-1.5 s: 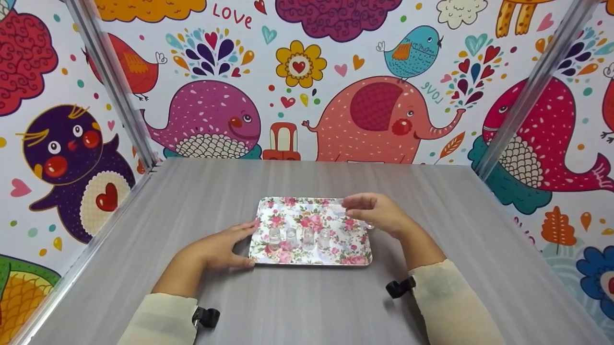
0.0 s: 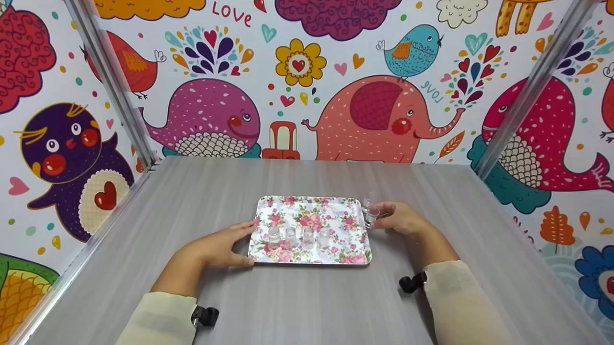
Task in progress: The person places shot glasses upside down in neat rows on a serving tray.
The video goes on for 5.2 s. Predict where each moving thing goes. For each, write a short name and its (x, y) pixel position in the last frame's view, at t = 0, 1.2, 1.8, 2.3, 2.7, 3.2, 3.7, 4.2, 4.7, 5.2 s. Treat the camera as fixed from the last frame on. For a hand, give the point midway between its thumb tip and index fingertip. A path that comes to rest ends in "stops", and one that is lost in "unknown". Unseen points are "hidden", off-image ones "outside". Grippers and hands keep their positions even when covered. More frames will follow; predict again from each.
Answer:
clear shot glass: (370, 218) (370, 209) (360, 208) (351, 211) (348, 210) (344, 211) (346, 220) (342, 233) (340, 238) (340, 239)
right hand: (369, 223) (366, 220) (355, 223) (347, 221) (347, 217) (346, 216) (342, 225) (339, 236) (336, 241) (352, 216)

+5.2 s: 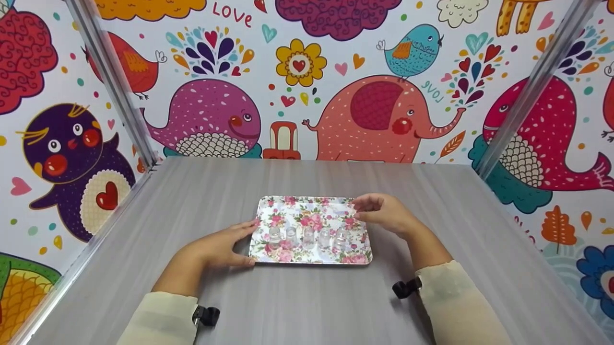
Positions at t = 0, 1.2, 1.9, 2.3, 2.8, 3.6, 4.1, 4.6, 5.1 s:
clear shot glass: (368, 205) (369, 203) (368, 206) (369, 204) (360, 199) (359, 203) (359, 212) (359, 228) (356, 238)
right hand: (352, 216) (369, 206) (366, 213) (367, 210) (356, 208) (361, 209) (360, 213) (356, 229) (352, 239)

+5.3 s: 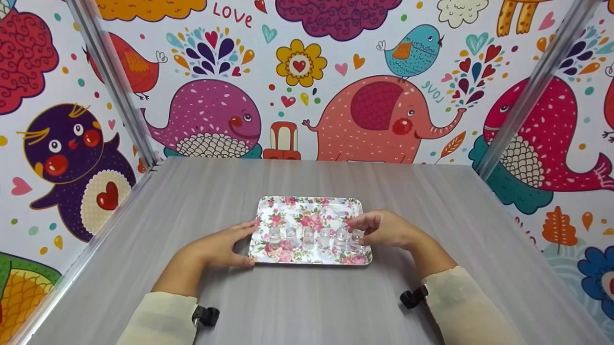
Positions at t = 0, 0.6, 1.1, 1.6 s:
right hand: (353, 240) (353, 237) (363, 232) (375, 229)

